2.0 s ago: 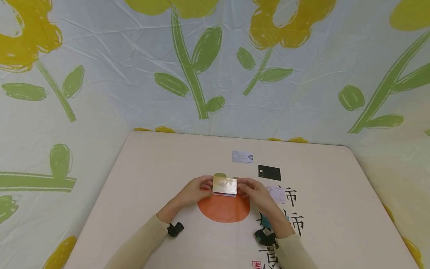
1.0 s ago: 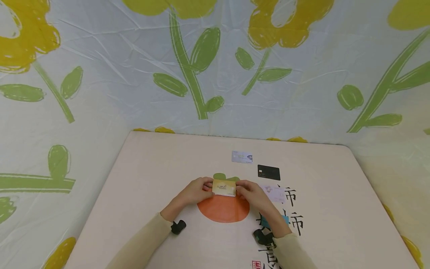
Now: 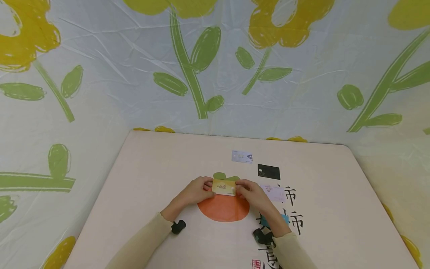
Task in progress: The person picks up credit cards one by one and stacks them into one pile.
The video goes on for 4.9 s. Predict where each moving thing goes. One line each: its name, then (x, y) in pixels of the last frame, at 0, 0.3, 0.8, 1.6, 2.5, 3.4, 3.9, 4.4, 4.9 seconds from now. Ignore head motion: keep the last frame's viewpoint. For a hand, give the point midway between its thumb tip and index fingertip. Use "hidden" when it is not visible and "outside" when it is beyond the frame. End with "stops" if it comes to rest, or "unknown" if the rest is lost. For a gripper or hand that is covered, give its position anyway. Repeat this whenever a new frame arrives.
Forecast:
left hand: (222, 188) (222, 188) (224, 178) (236, 156) (239, 154) (239, 154) (238, 154) (238, 154) (232, 157)
right hand: (243, 185) (243, 185) (247, 181) (261, 154) (258, 157) (259, 156) (260, 155) (260, 154) (256, 156)

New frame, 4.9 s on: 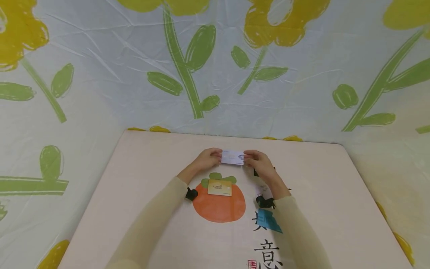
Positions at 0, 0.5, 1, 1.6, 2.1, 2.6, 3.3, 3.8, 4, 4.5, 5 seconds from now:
silver-white credit card: (232, 157) (225, 164) (221, 173) (219, 182) (219, 187) stops
left hand: (228, 156) (220, 162) (215, 172) (213, 181) (213, 185) (214, 185) (215, 186) (215, 185) (216, 185) (216, 185) (225, 177)
right hand: (252, 156) (245, 163) (241, 172) (241, 179) (239, 184) (239, 185) (239, 185) (239, 185) (239, 185) (239, 186) (255, 180)

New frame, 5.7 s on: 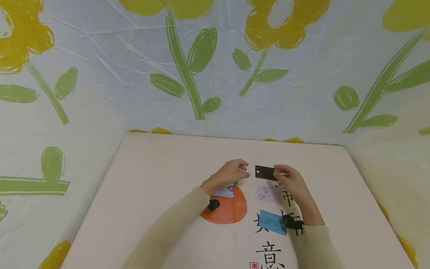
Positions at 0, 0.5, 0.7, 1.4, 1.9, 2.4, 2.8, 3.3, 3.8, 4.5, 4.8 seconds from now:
black credit card: (266, 173) (266, 173) (266, 173) (266, 172) (266, 172) (267, 172) (266, 171) (262, 170) (252, 170) (229, 174) (224, 177)
left hand: (256, 170) (265, 170) (264, 170) (264, 170) (263, 170) (263, 170) (264, 170) (258, 167) (248, 166) (225, 172) (219, 175)
right hand: (282, 169) (284, 170) (284, 172) (283, 173) (284, 172) (286, 171) (286, 170) (283, 169) (274, 168) (252, 171) (246, 173)

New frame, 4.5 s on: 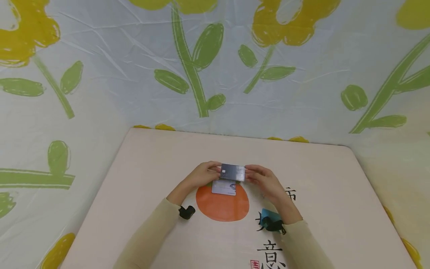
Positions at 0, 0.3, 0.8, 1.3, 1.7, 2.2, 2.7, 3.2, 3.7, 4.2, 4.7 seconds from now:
black credit card: (232, 173) (227, 175) (224, 180) (224, 184) stops
left hand: (228, 170) (222, 173) (218, 177) (218, 182) (219, 183) (219, 185) (219, 185) (219, 185) (220, 185) (223, 181) (233, 180)
right hand: (255, 170) (249, 172) (245, 175) (245, 180) (245, 181) (244, 183) (244, 183) (244, 184) (244, 183) (247, 182) (254, 181)

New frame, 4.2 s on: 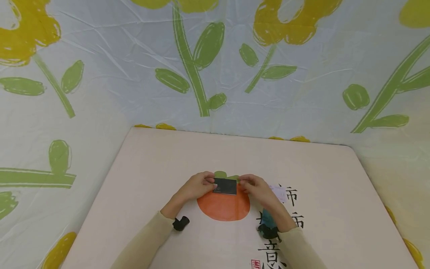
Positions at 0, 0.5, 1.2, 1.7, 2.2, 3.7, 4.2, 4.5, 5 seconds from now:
pink floral credit card: (279, 193) (279, 193) (279, 193) (279, 193) (276, 192) (275, 193) (275, 190) (275, 187) (266, 185)
left hand: (224, 181) (233, 180) (259, 184) (271, 189) (274, 191) (270, 190) (271, 188) (272, 188) (261, 184)
right hand: (248, 181) (255, 180) (273, 182) (286, 183) (293, 187) (293, 191) (294, 189) (295, 188) (286, 184)

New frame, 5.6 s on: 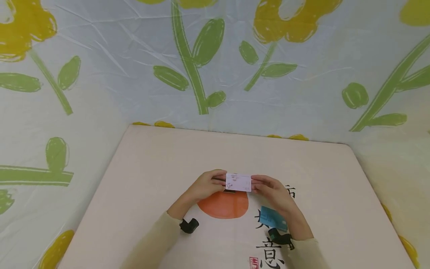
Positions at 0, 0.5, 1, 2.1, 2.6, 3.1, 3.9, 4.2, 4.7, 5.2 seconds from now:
pink floral credit card: (239, 182) (224, 181) (224, 183) stops
left hand: (234, 180) (219, 179) (219, 179) (220, 178) (220, 179) (220, 179) (228, 181) (241, 188) (265, 203) (271, 212)
right hand: (261, 181) (247, 179) (245, 181) (243, 183) (243, 184) (243, 184) (257, 189) (271, 193) (289, 201) (292, 211)

